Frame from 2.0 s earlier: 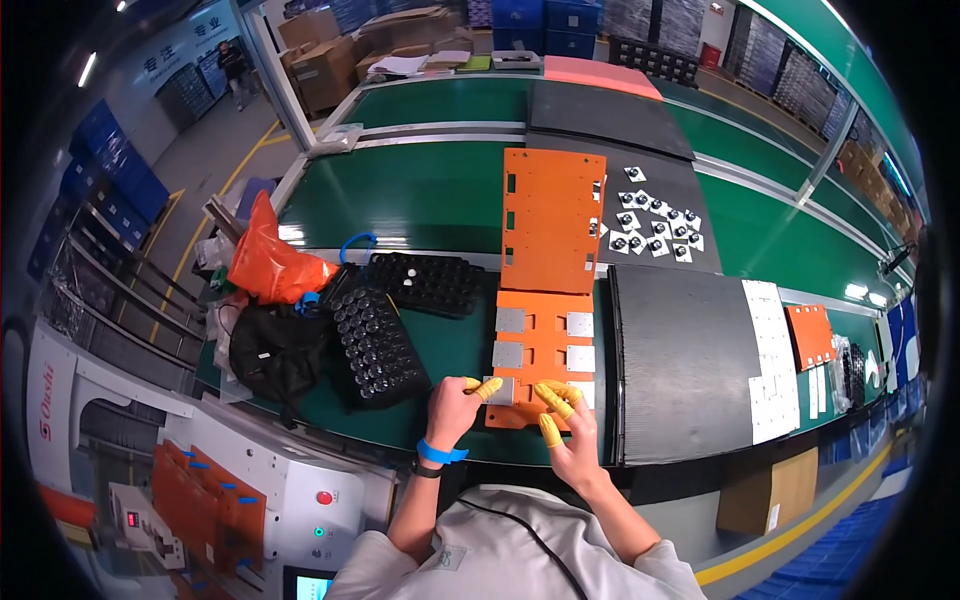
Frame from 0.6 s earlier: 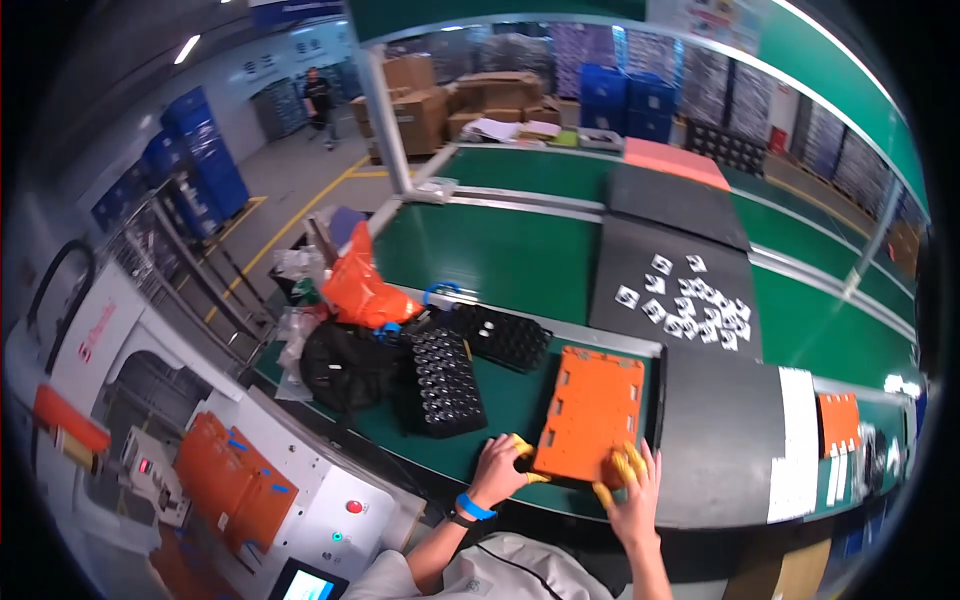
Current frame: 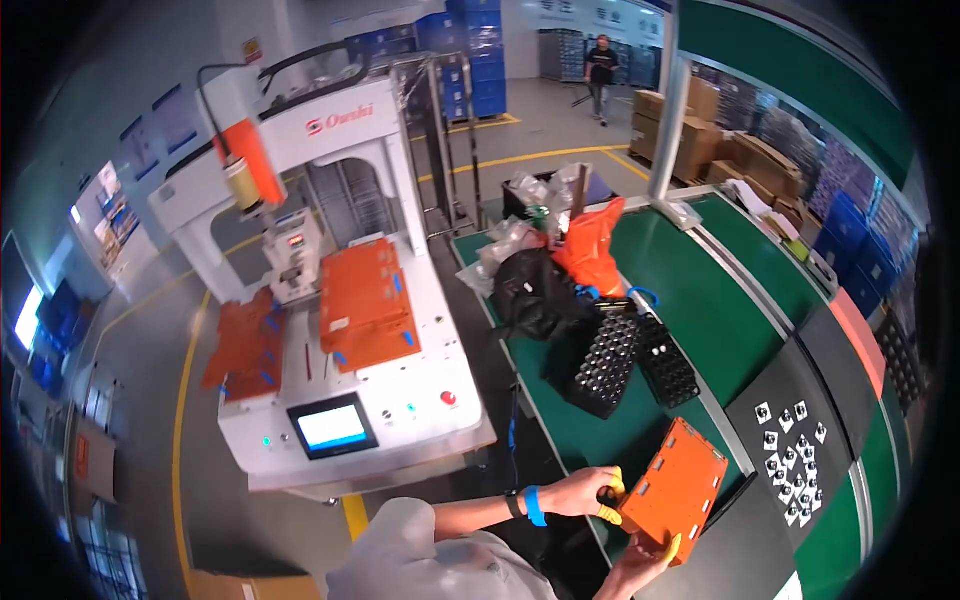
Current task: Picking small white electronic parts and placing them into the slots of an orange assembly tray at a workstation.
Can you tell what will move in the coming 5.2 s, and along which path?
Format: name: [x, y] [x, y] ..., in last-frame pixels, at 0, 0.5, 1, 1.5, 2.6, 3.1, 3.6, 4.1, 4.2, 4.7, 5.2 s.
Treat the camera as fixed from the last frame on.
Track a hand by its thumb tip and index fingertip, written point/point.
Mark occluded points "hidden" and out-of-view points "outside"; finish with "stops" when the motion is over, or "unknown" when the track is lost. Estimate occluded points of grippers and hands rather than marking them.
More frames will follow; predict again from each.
orange hinged assembly tray: [675, 489] [677, 462] [322, 306] [233, 338] [244, 333] [244, 324] stops
orange hinged assembly tray: [362, 295] [362, 295] [362, 295] [362, 295] [362, 295] [362, 295] [362, 295] [366, 289] [364, 290] [373, 273] [489, 375]
left hand: [618, 523]/[616, 499] [583, 549]/[613, 517] [289, 380]/[292, 350] [196, 359]/[197, 352] [218, 345]/[224, 345] [262, 400]/[237, 408] [284, 435]/[274, 440] [307, 426]/[287, 434] [313, 422]/[294, 426] [330, 410]/[323, 402] [432, 427]/[434, 400]
right hand: [680, 543]/[680, 525] [643, 558]/[650, 528] [389, 423]/[394, 372] [420, 433]/[415, 400] [431, 456]/[424, 429] [440, 464]/[435, 446] [432, 467]/[424, 454] [369, 319]/[363, 324] [368, 310]/[364, 318] [372, 276]/[371, 274] [504, 459]/[516, 428]

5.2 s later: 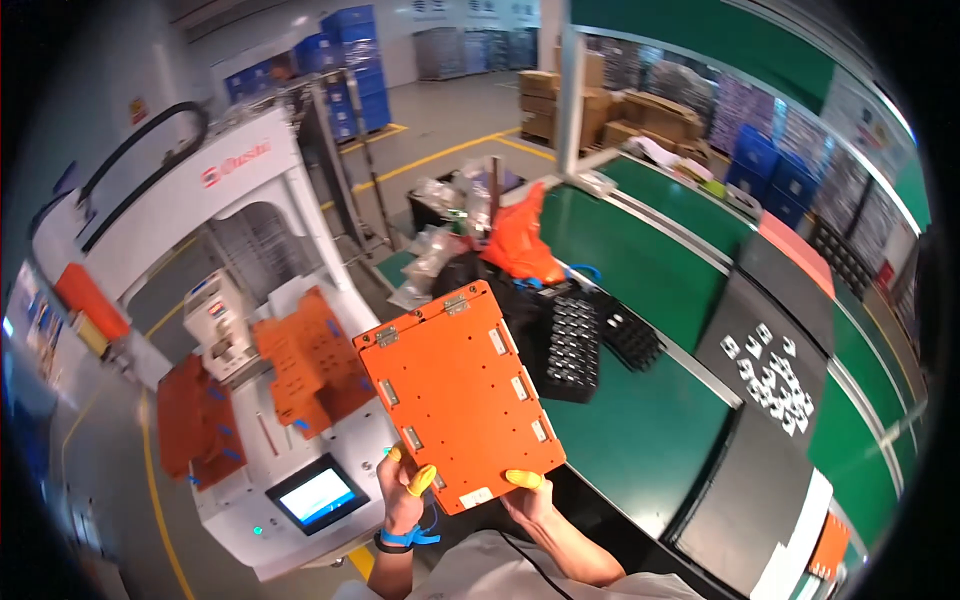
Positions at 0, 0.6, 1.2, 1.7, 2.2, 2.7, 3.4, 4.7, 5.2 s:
orange hinged assembly tray: [458, 396] [671, 448] [671, 429] [683, 431] [686, 423] [696, 400] [688, 398] stops
white square part with black lens: hidden hidden hidden hidden hidden [666, 387] [666, 387] [646, 393] [670, 397]
white square part with black lens: hidden hidden hidden hidden hidden [653, 411] [653, 411] [624, 407] [646, 412]
left hand: [424, 469]/[415, 441] [607, 464]/[614, 451] [609, 481]/[608, 456] [616, 484]/[611, 460] [627, 467]/[616, 442] [627, 468]/[613, 442] [653, 395]/[638, 381] [635, 391]/[643, 397] [659, 397]/[669, 408]
right hand: [507, 474]/[505, 439] [633, 512]/[641, 497] [656, 482]/[647, 467] [641, 498]/[666, 458] [655, 473]/[676, 443] [754, 307]/[759, 312] [703, 411]/[710, 416] [817, 355]/[817, 357] [804, 321]/[807, 330]

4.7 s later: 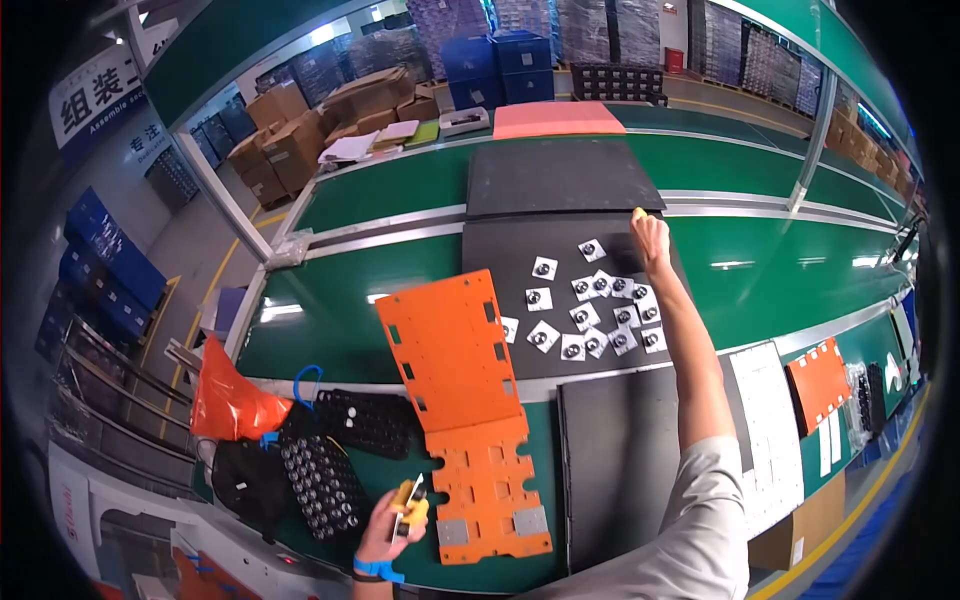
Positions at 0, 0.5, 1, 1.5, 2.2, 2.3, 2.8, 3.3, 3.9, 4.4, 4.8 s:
white square part with black lens: [415, 489] [439, 481] [501, 553] [587, 274] hidden hidden hidden hidden hidden hidden hidden
white square part with black lens: [399, 525] [420, 519] [490, 575] hidden hidden hidden hidden hidden hidden hidden hidden
white square part with black lens: [451, 531] [451, 531] [451, 531] [451, 531] [451, 531] [451, 531] [446, 524] [438, 555] [486, 539] [550, 326] [565, 259]
white square part with black lens: [530, 520] [530, 520] [530, 520] [530, 520] [530, 520] [530, 520] [528, 516] [615, 306] hidden hidden hidden
left hand: [399, 500]/[416, 493] [424, 493]/[446, 494] [508, 553]/[514, 571] [421, 525]/[450, 546] [411, 532]/[422, 538] [427, 530]/[423, 534] [433, 517]/[434, 521] [427, 548]/[439, 556] [486, 541]/[479, 554] [468, 533]/[499, 541] [425, 543]/[455, 544]
right hand: [637, 221]/[638, 223] [561, 253]/[575, 258] [521, 556]/[522, 549] [583, 274]/[589, 275] [561, 268]/[562, 267] [553, 285]/[561, 289] [549, 498]/[555, 496] [616, 307]/[620, 308] [518, 503]/[515, 481] [560, 334]/[563, 341] [576, 252]/[583, 252]

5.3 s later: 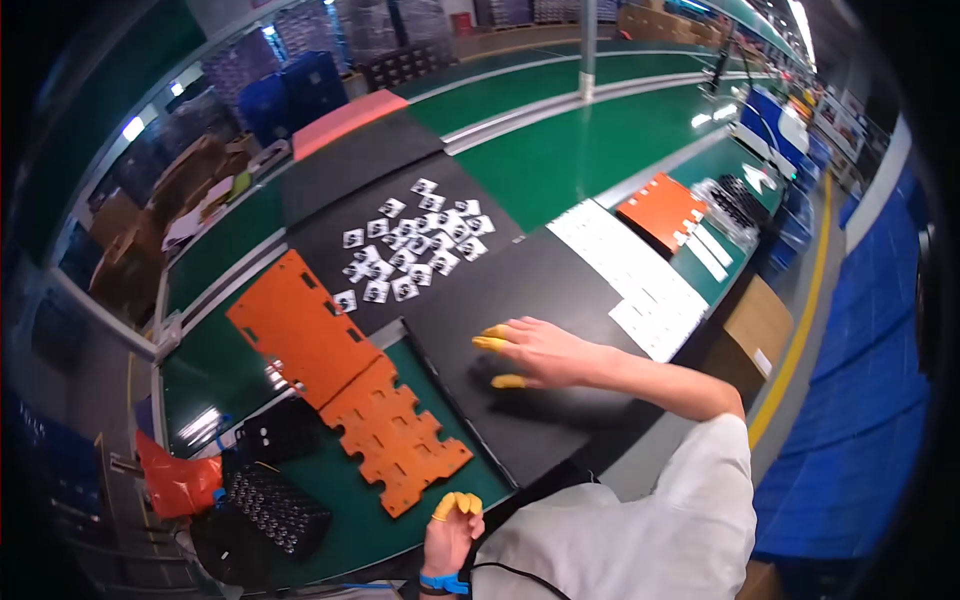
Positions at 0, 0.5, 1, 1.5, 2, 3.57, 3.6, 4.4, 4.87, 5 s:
stack of white square plates: hidden [606, 323] [513, 354] [452, 400] [425, 479] [458, 475] stops
white square plate: hidden hidden [541, 366] [499, 393] hidden hidden hidden hidden hidden hidden
white square plate: hidden [648, 354] [561, 384] [555, 386] [555, 386] hidden hidden hidden hidden hidden
white square plate: hidden hidden hidden hidden hidden hidden hidden [507, 381] [465, 423] [463, 419]
left hand: [443, 497]/[461, 511] [465, 507]/[491, 513] [453, 481]/[479, 486] [413, 474]/[434, 461] [391, 462]/[412, 440] [436, 451]/[451, 442] [436, 451]/[450, 442] [432, 460]/[446, 449] [430, 465]/[442, 441] [429, 464]/[444, 440]
right hand: [500, 377]/[482, 340] [587, 380]/[602, 328] [472, 405]/[499, 345] [463, 425]/[452, 411] [480, 450]/[477, 402] [568, 363]/[592, 328] [585, 346]/[618, 313] [488, 424]/[511, 373] [482, 435]/[473, 416] [478, 432]/[475, 417]

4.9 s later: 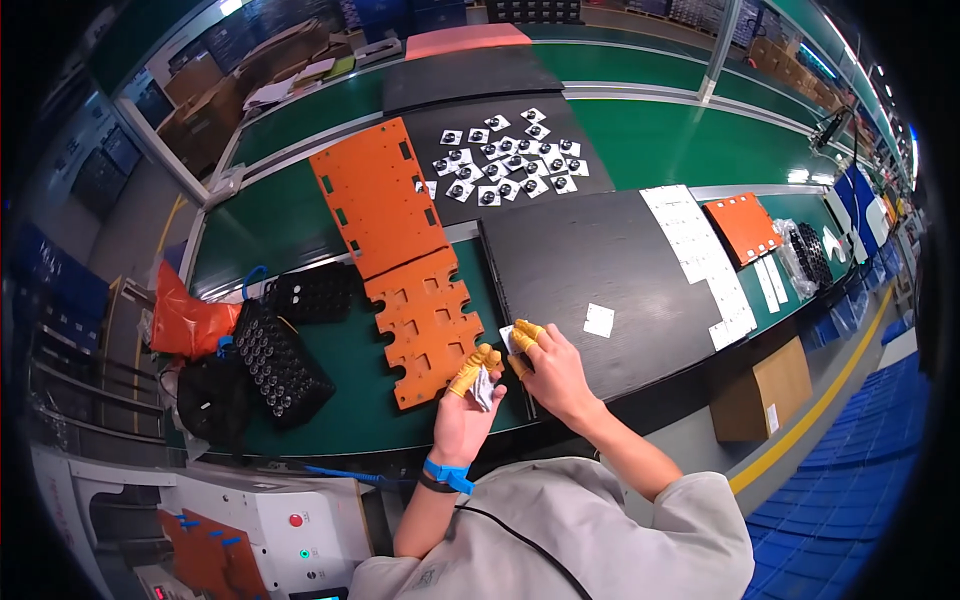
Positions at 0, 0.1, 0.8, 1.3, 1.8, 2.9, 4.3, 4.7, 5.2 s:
stack of white square plates: [480, 388] [478, 389] [494, 387] [470, 382] [490, 377] [426, 419] [338, 437] [339, 445] [364, 444]
left hand: [461, 367]/[481, 348] [461, 366]/[484, 348] [470, 350]/[503, 343] [445, 354]/[470, 350] [466, 355]/[492, 346] [428, 404]/[429, 392] [335, 437]/[330, 414] [337, 445]/[332, 422] [363, 441]/[358, 418]
right hand: [522, 358]/[521, 334] [524, 349]/[528, 332] [530, 402]/[561, 339] [529, 420]/[529, 403] [588, 369]/[600, 338] [530, 389]/[527, 370] [340, 419]/[326, 407] [283, 346]/[286, 331] [278, 346]/[283, 330]

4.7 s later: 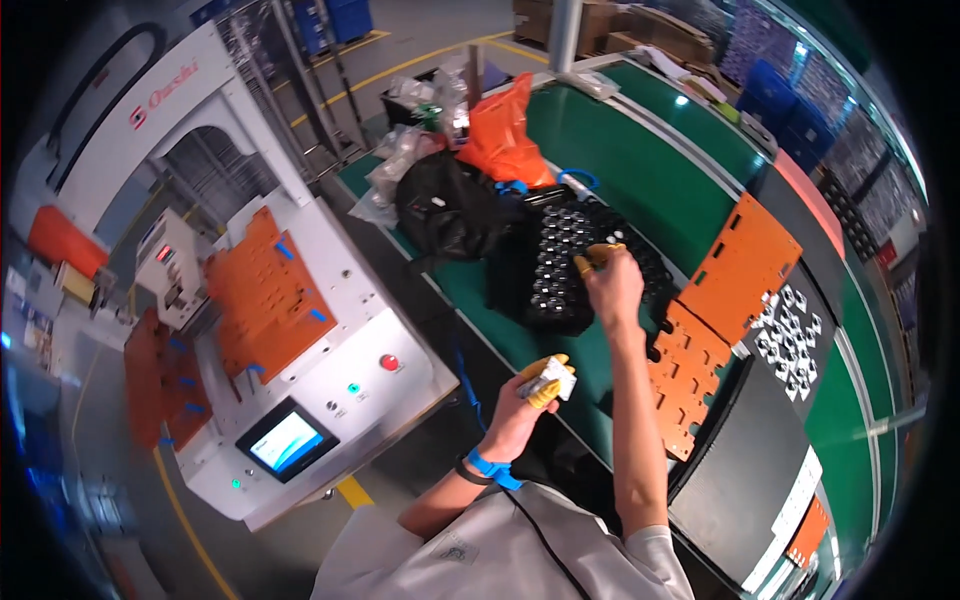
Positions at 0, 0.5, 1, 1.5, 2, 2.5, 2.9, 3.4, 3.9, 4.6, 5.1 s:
stack of white square plates: [549, 381] [566, 402] [583, 422] [580, 423] [581, 426] [587, 448] [581, 481] [592, 485] [620, 486] [618, 446] [594, 415]
small black lens holder: hidden [578, 252] [590, 337] [597, 451] [616, 462] [624, 440] [621, 469] [628, 484] [663, 474] hidden hidden
left hand: [555, 383]/[559, 358] [577, 403]/[582, 379] [593, 417]/[596, 399] [581, 438]/[582, 414] [590, 436]/[585, 409] [604, 472]/[603, 420] [611, 496]/[618, 452] [619, 508]/[624, 462] [624, 442]/[649, 468] [624, 411]/[639, 436] [595, 401]/[612, 390]
right hand: [581, 260]/[593, 254] [574, 255]/[590, 249] [611, 245]/[617, 242] [594, 464]/[604, 437] [603, 468]/[622, 446] [623, 454]/[636, 430] [622, 482]/[633, 460] [625, 492]/[635, 475] [658, 486]/[673, 463] [708, 361]/[705, 373] [723, 382]/[728, 393]

